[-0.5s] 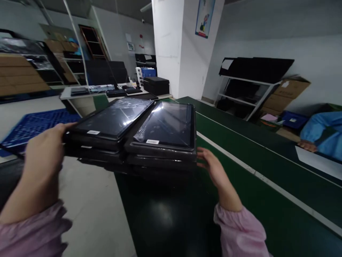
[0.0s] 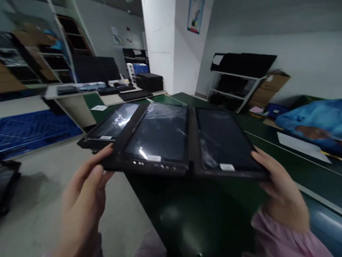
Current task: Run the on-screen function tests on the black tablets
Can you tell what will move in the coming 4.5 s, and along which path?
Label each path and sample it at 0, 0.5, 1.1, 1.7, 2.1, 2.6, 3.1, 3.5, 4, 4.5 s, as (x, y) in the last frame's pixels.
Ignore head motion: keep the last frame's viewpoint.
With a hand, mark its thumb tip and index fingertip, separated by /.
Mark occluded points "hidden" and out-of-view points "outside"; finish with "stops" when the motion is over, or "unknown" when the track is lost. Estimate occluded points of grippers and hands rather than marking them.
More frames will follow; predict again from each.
black tray holding two tablets: (191, 139) outside (236, 246) (233, 241) (233, 241) (228, 241) (230, 238) (233, 237) (234, 229) (233, 226)
left hand: (105, 161)/(112, 149) (191, 224)/(190, 207) (232, 221)/(235, 205) (230, 203)/(229, 194) (230, 201)/(230, 191) (185, 190)/(188, 189) (191, 202)/(192, 187) (202, 173)/(199, 170) (205, 176)/(204, 172) (189, 210)/(193, 181)
right hand: (247, 154)/(240, 149) outside outside outside outside outside outside outside outside/(294, 256) outside

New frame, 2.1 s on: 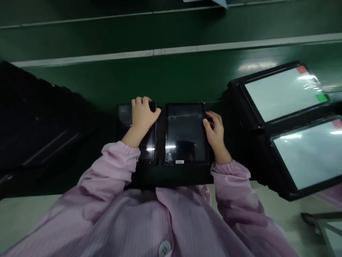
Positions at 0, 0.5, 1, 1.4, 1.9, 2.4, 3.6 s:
black tray holding two tablets: (161, 134) (160, 137) (159, 135) (160, 132) (162, 126) stops
left hand: (156, 108)/(152, 100) (98, 139)/(113, 133) (117, 142)/(115, 129) (103, 107)/(106, 107) (113, 107)/(113, 104) (122, 147)/(109, 123) (127, 141)/(118, 121)
right hand: (203, 119)/(204, 113) (204, 126)/(202, 123) (205, 130)/(199, 122) (200, 135)/(195, 125) (204, 113)/(203, 105) (192, 142)/(186, 146) (181, 142)/(175, 141)

